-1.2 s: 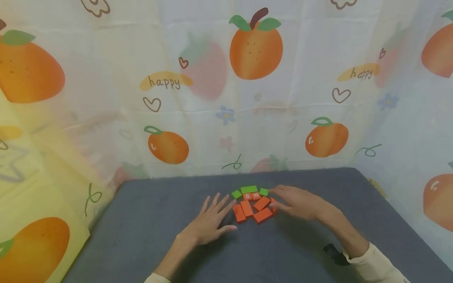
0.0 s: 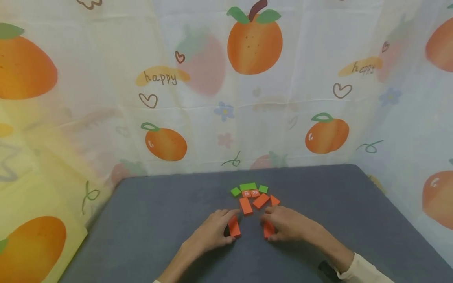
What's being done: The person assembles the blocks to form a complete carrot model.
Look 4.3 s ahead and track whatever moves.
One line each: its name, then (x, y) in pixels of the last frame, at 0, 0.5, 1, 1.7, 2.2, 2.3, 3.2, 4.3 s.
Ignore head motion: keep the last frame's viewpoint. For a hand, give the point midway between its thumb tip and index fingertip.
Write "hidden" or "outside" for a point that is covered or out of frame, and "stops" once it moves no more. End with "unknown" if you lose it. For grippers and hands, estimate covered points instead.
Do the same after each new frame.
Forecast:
orange rectangular block: (234, 227) (237, 244) stops
orange rectangular block: (268, 229) (251, 244) stops
orange rectangular block: (246, 205) (246, 205) (246, 205) (246, 205) (246, 205) (246, 205) (246, 209) (259, 243)
left hand: (235, 224) (236, 241) (238, 239) (240, 237) (241, 237) (241, 237) (239, 261) (240, 256)
right hand: (260, 233) (242, 241) (240, 241) (240, 238) (239, 239) (239, 239) (246, 212) (252, 243)

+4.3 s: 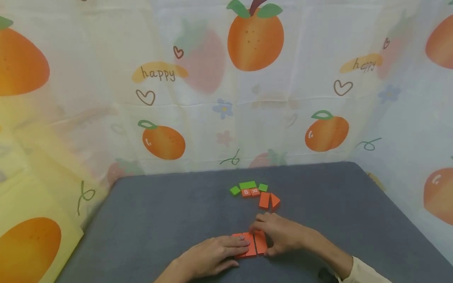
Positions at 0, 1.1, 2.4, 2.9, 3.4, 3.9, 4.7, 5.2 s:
orange letter B block: (246, 193) (246, 193) (246, 193) (245, 193) (247, 198) (248, 203) (253, 240) (249, 260)
right hand: (252, 242) (245, 241) (240, 232) (238, 191) (240, 200) (242, 205) (246, 239) (243, 261)

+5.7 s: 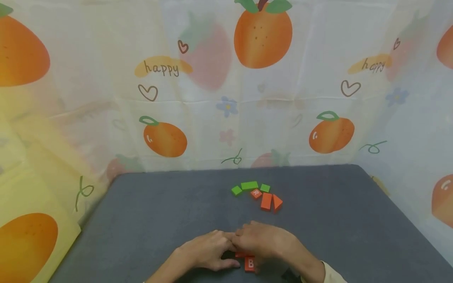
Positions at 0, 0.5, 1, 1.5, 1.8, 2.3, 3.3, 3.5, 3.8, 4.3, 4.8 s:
orange letter R block: (256, 193) (256, 193) (256, 193) (256, 193) (256, 193) (256, 193) (256, 193) (255, 195) (254, 196) (253, 199) (259, 225)
right hand: (240, 261) (240, 257) (239, 258) (240, 258) (241, 257) (240, 257) (239, 232) (243, 205) (249, 204) (249, 201) (254, 225)

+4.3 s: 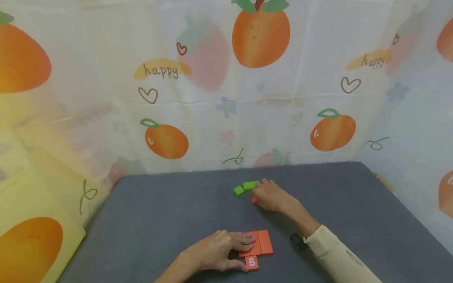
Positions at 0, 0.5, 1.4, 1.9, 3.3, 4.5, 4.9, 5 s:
orange rectangular block: (269, 199) (269, 199) (269, 199) (269, 199) (266, 205) (266, 216) (266, 239) (264, 260)
orange letter R block: (255, 199) (261, 224) (264, 261) stops
right hand: (252, 201) (257, 224) (260, 263) (259, 264) (264, 210) (266, 217) (265, 244) (263, 260)

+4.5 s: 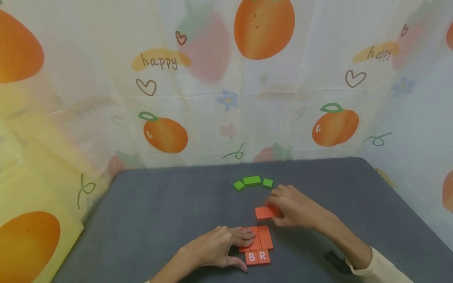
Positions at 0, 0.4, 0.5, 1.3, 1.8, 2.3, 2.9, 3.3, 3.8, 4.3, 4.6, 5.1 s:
orange rectangular block: (266, 212) (266, 235) (264, 256) (258, 271) (259, 269) (259, 270) (258, 270) (253, 270) stops
orange triangular block: (280, 200) (280, 200) (280, 200) (280, 200) (280, 200) (280, 200) (280, 200) (280, 200) (279, 206) (275, 240) (267, 276) (259, 282)
right hand: (266, 213) (265, 240) (263, 256) (251, 272) (252, 271) (250, 271) (249, 265) (273, 209) (277, 208) (270, 243) (262, 278) outside

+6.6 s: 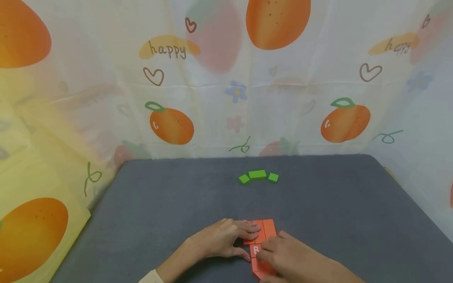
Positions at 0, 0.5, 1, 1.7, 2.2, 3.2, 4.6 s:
green rectangular block: (258, 175) (258, 175) (257, 176) (259, 184) (257, 210) (256, 214) (256, 215)
small green square block: (273, 178) (273, 178) (273, 178) (273, 178) (273, 178) (273, 178) (282, 188)
right hand: (255, 269) (260, 194) (255, 177) (260, 185) (252, 208) (248, 210) (277, 189)

